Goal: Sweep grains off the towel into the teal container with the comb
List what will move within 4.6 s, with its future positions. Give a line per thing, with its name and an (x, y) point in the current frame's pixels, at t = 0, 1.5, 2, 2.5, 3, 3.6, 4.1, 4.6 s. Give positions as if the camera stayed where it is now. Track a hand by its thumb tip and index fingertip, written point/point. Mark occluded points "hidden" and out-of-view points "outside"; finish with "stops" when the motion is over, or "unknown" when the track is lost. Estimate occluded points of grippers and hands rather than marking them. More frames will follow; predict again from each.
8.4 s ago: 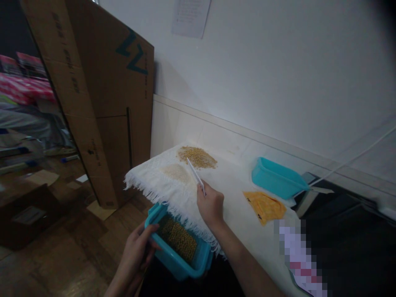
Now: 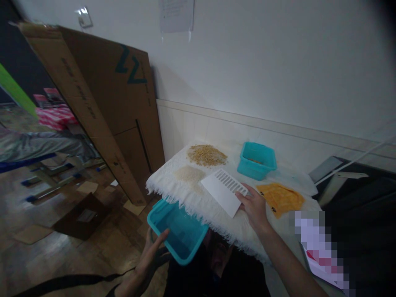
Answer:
teal plastic container: (178, 230) (176, 231) (176, 230) (176, 230) (177, 230) (176, 231) (172, 229) (168, 225)
white slotted comb scraper: (224, 191) (210, 184) (207, 184) (203, 188) (217, 198) (211, 194) (204, 200) (200, 188)
left hand: (170, 227)/(159, 220) (165, 226)/(155, 220) (166, 227)/(157, 220) (164, 227)/(157, 219) (165, 227)/(159, 220) (162, 228)/(159, 220) (159, 229)/(157, 221) (156, 225)/(154, 221)
right hand: (235, 192)/(239, 184) (220, 184)/(223, 175) (215, 182)/(218, 173) (212, 185)/(215, 176) (229, 199)/(234, 189) (222, 196)/(227, 185) (214, 201)/(218, 190) (208, 188)/(214, 178)

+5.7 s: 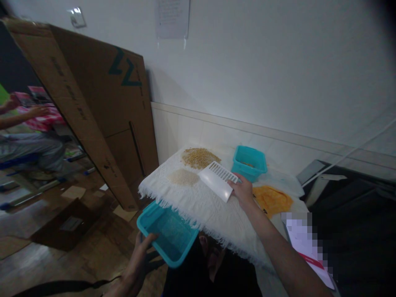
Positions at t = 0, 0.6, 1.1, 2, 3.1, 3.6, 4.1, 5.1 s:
teal plastic container: (168, 233) (169, 233) (166, 233) (163, 232) (161, 233) (160, 231) stops
white slotted comb scraper: (218, 180) (212, 192) (211, 198) (204, 200) (200, 197) (196, 197) (194, 191) (181, 204)
left hand: (159, 229)/(152, 226) (157, 230)/(151, 224) (154, 228)/(150, 225) (150, 230)/(147, 226) (147, 231)/(146, 227) (146, 230)/(145, 225) (144, 230)/(143, 225) (145, 229)/(142, 224)
right hand: (227, 180)/(231, 173) (222, 192)/(225, 184) (222, 198)/(226, 190) (215, 201)/(220, 192) (209, 195)/(214, 187) (206, 196)/(211, 186) (201, 189)/(207, 181) (192, 200)/(195, 190)

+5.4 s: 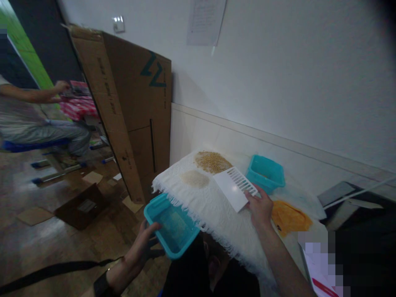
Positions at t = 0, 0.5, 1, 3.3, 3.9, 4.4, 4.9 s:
white slotted comb scraper: (235, 187) (227, 190) (224, 196) (215, 214) (216, 211) (223, 203) (213, 208)
right hand: (244, 190)/(251, 184) (236, 191)/(240, 185) (236, 198)/(241, 191) (230, 215)/(234, 205) (227, 212)/(231, 204) (234, 206)/(239, 198) (224, 209)/(228, 200)

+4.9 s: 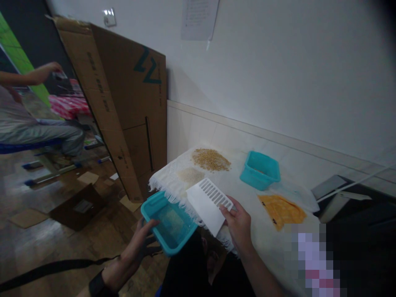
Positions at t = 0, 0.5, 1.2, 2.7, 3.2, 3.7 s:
white slotted comb scraper: (209, 204) (210, 193) (197, 201) (223, 176) (223, 184) (222, 191)
right hand: (220, 205)/(224, 196) (222, 194)/(227, 186) (211, 199)/(214, 190) (233, 177)/(237, 170) (232, 185)/(235, 178) (234, 194)/(238, 186)

